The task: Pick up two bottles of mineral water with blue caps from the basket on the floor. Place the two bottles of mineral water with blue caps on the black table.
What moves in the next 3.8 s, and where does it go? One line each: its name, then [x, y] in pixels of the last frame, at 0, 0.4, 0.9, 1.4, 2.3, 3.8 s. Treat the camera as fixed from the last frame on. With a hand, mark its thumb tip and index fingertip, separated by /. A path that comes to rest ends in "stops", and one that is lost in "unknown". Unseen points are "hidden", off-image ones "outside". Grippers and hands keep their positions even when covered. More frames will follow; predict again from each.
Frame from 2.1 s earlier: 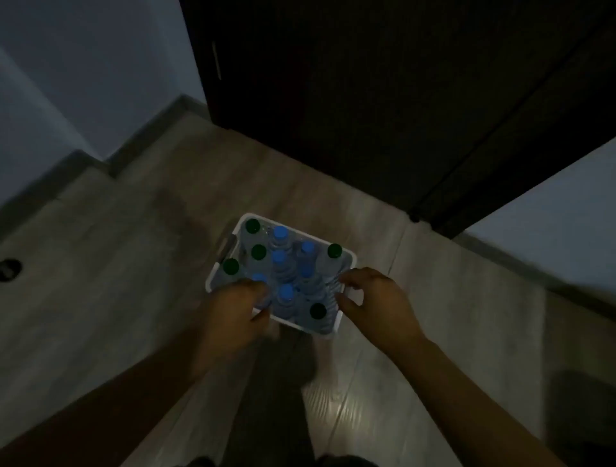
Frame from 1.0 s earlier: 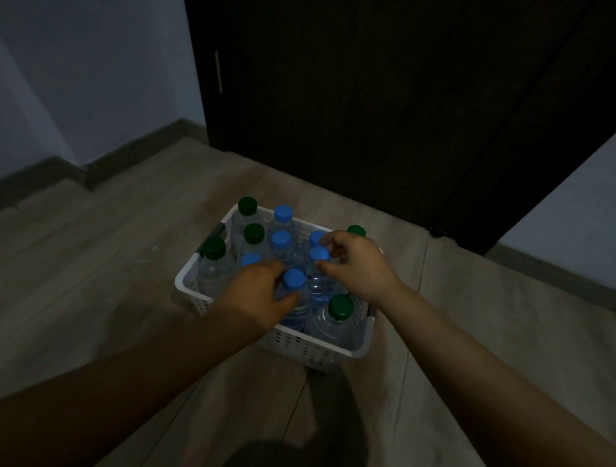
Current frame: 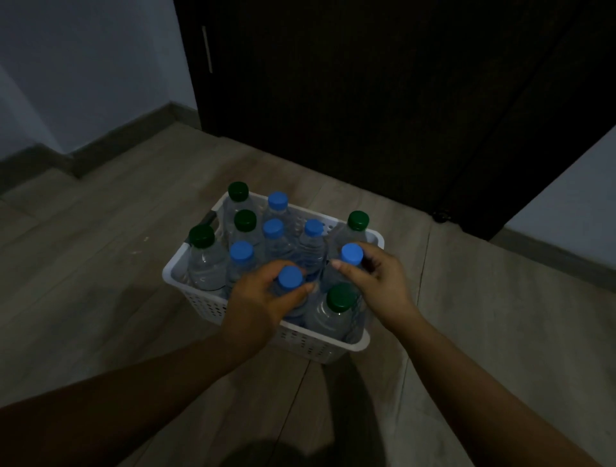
blue-capped water bottle: [291, 298] [294, 273] [289, 46] hidden hidden hidden
blue-capped water bottle: [340, 274] [358, 258] outside hidden hidden hidden
left hand: [307, 286]/[302, 271] [326, 221]/[320, 215] outside unknown
right hand: [337, 262]/[337, 248] [364, 217]/[362, 206] outside unknown

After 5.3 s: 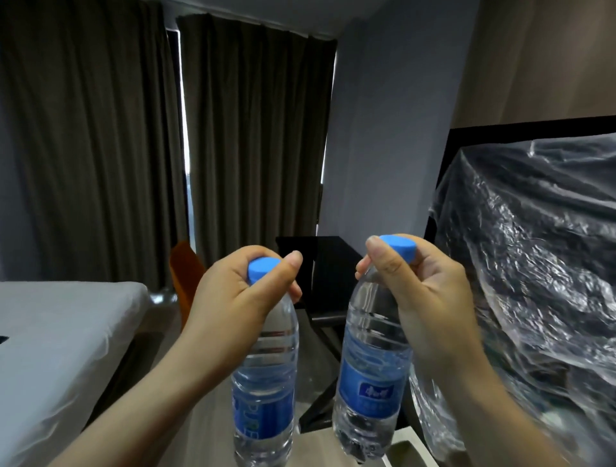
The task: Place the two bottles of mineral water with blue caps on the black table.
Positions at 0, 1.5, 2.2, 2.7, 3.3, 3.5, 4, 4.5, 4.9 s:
blue-capped water bottle: [265, 366] [247, 219] [261, 216] [268, 220] [286, 235] [289, 238] [295, 239] stops
blue-capped water bottle: [376, 351] [277, 215] [286, 215] [287, 219] [305, 232] stops
left hand: [295, 257]/[296, 284] [253, 183]/[253, 191] [266, 190]/[266, 194] [274, 196]/[272, 202] [294, 217]/[292, 218] [296, 221]/[295, 220] [300, 222]/[298, 222] stops
right hand: [374, 243]/[364, 263] [271, 182]/[272, 188] [281, 191]/[282, 195] [283, 200]/[286, 202] [300, 219]/[303, 216] [303, 220]/[305, 217] [303, 221]/[305, 220] stops

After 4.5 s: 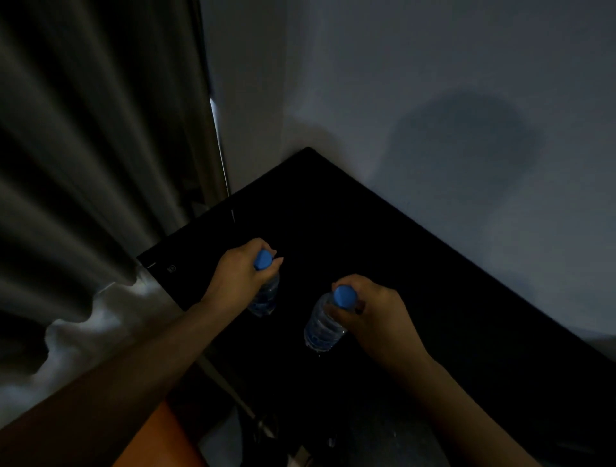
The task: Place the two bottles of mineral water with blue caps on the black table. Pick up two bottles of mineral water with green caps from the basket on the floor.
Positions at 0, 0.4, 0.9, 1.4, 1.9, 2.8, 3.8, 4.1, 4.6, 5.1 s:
blue-capped water bottle: [266, 291] [265, 292] [266, 291] [266, 292] [267, 307] [267, 307] hidden hidden hidden hidden
blue-capped water bottle: [327, 322] [313, 287] [305, 280] [305, 279] [310, 280] [310, 280] hidden hidden hidden hidden
left hand: [277, 261]/[268, 260] [271, 261]/[263, 256] [267, 259]/[257, 257] [270, 259]/[259, 256] [292, 263]/[288, 247] outside unknown
right hand: [331, 309]/[333, 293] [312, 269]/[316, 259] [301, 261]/[305, 251] [302, 264]/[312, 235] [343, 309]/[349, 289] outside unknown

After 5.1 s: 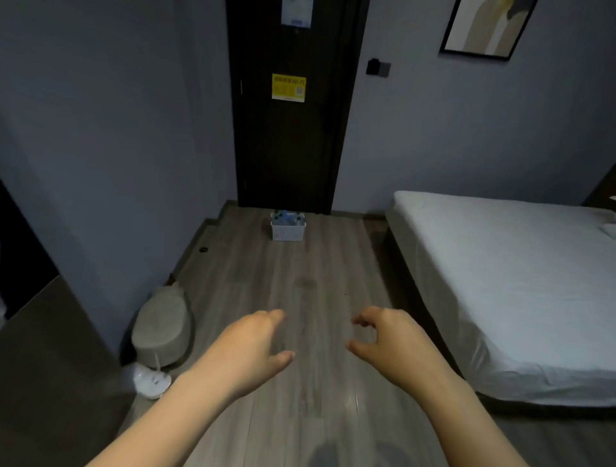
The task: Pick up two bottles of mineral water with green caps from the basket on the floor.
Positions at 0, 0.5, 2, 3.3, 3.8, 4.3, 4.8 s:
left hand: [299, 349]/[289, 311] [294, 245]/[288, 231] [294, 154]/[291, 152] [287, 144]/[285, 145] [285, 160]/[282, 162] [279, 194]/[276, 194] [279, 220]/[275, 217]
right hand: [345, 342]/[350, 314] [323, 243]/[327, 231] [311, 158]/[313, 157] [304, 147]/[304, 147] [302, 160]/[303, 162] [297, 191]/[298, 191] [295, 213]/[296, 210]

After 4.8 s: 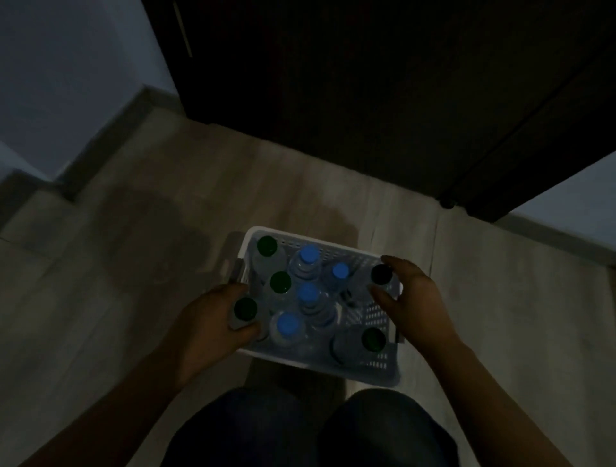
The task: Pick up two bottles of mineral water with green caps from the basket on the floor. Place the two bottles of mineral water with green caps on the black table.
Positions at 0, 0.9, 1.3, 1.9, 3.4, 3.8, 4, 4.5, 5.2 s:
green-capped water bottle: [250, 321] [249, 330] [247, 326] [227, 213] hidden hidden hidden hidden hidden
green-capped water bottle: [368, 286] [362, 293] [370, 289] [428, 186] hidden hidden hidden hidden hidden
left hand: [260, 328]/[251, 286] [263, 322]/[256, 322] [258, 310]/[258, 292] [265, 135]/[240, 145] unknown
right hand: [371, 288]/[381, 258] [362, 275]/[367, 271] [373, 263]/[376, 257] [436, 114]/[448, 125] unknown

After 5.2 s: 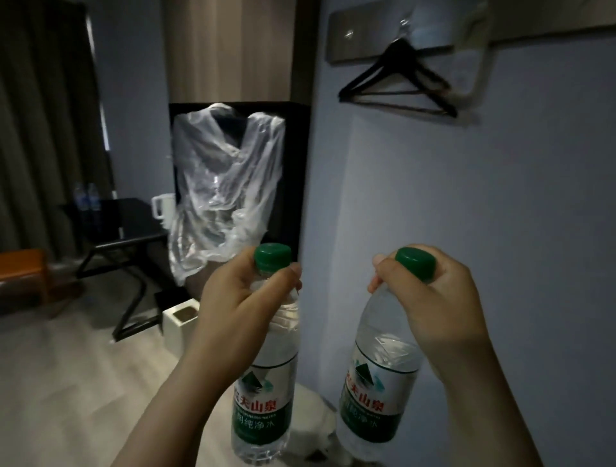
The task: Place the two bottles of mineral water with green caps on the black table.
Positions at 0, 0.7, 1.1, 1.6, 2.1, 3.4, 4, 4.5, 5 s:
green-capped water bottle: [267, 358] [180, 290] [135, 270] [31, 244] [27, 218] outside [6, 170] outside [8, 166]
green-capped water bottle: [383, 358] [243, 279] [191, 266] [92, 239] [75, 217] [31, 186] [34, 172] [27, 170] [32, 170]
left hand: [294, 267]/[298, 270] [185, 242]/[185, 247] [137, 231]/[137, 238] [39, 210]/[41, 215] [33, 193]/[33, 196] [3, 170]/[3, 173] [10, 157]/[9, 161] [3, 155]/[4, 156] [15, 158]/[15, 160]
right hand: [378, 258]/[380, 284] [227, 235]/[235, 245] [174, 229]/[187, 240] [78, 205]/[90, 218] [62, 191]/[69, 200] [23, 169]/[31, 176] [26, 158]/[32, 163] [23, 158]/[27, 163] [31, 161]/[35, 165]

